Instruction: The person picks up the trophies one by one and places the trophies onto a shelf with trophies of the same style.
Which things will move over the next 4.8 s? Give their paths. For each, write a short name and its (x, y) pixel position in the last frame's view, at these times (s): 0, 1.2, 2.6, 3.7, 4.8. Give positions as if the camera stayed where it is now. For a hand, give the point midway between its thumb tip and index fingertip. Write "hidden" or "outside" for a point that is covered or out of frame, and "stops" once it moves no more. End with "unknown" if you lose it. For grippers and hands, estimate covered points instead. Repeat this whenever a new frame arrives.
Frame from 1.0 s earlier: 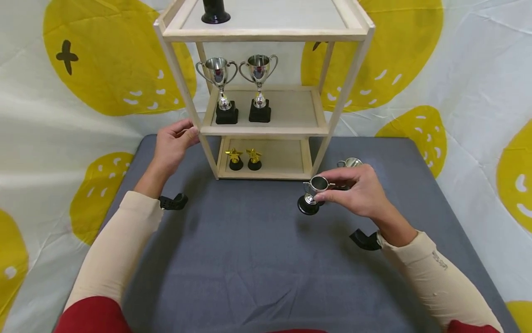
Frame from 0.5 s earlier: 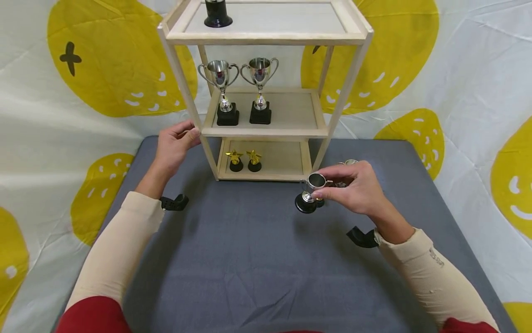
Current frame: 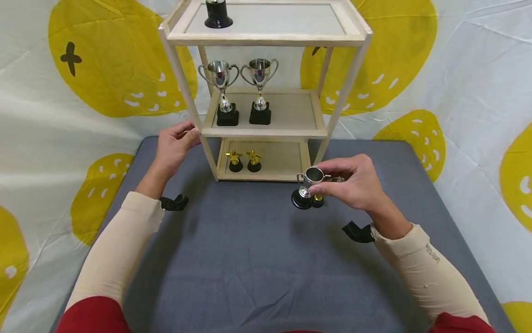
silver cup trophy with round black base: (308, 188) (305, 177) (310, 161) (309, 140) (303, 118)
right hand: (317, 183) (315, 170) (319, 151) (321, 124) (315, 100)

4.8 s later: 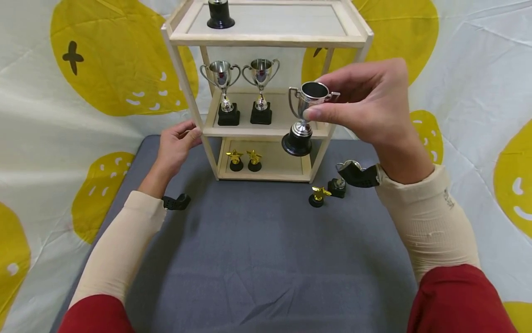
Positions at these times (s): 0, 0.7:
silver cup trophy with round black base: (304, 118) (301, 102)
right hand: (317, 100) (312, 80)

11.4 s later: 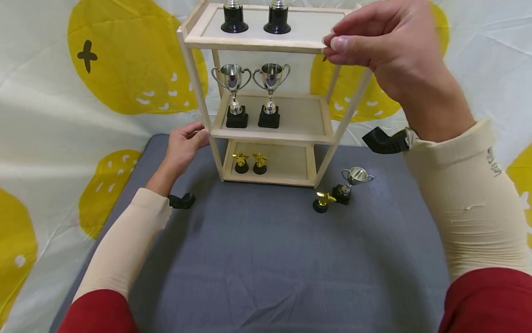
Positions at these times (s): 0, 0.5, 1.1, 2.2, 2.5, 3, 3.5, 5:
right hand: (342, 35) (347, 72) (354, 118) (374, 166) (376, 171) (376, 172) (369, 178) (371, 173)

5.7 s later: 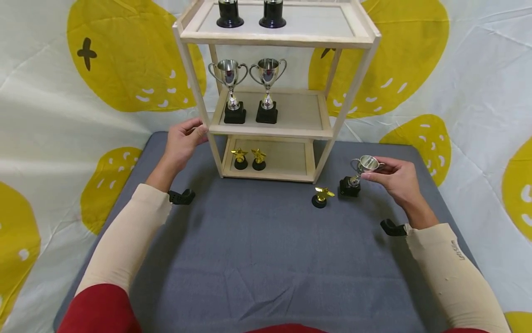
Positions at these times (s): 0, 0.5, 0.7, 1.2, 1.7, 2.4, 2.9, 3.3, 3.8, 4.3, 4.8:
silver cup trophy with square black base: (359, 176) (361, 174) (364, 173) (364, 171) (366, 171) (366, 170) (366, 167) (363, 167) (360, 168) (358, 167) (354, 167)
right hand: (373, 167) (375, 166) (376, 165) (378, 163) (380, 161) (380, 159) (380, 157) (378, 157) (375, 156) (372, 156) (369, 156)

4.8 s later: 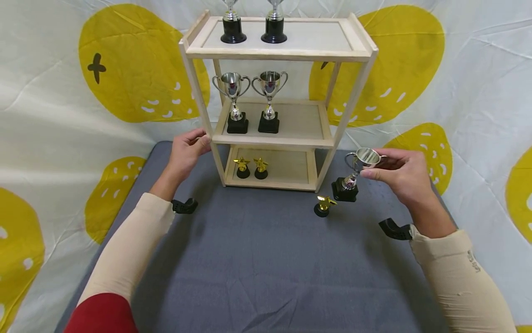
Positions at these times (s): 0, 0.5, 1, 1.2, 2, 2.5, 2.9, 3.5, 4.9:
silver cup trophy with square black base: (355, 175) (353, 173) (350, 171) (350, 170) (346, 168) (341, 164) (337, 161) (331, 158) (327, 143)
right hand: (370, 164) (367, 163) (365, 160) (364, 160) (360, 157) (355, 153) (350, 149) (346, 145) (337, 130)

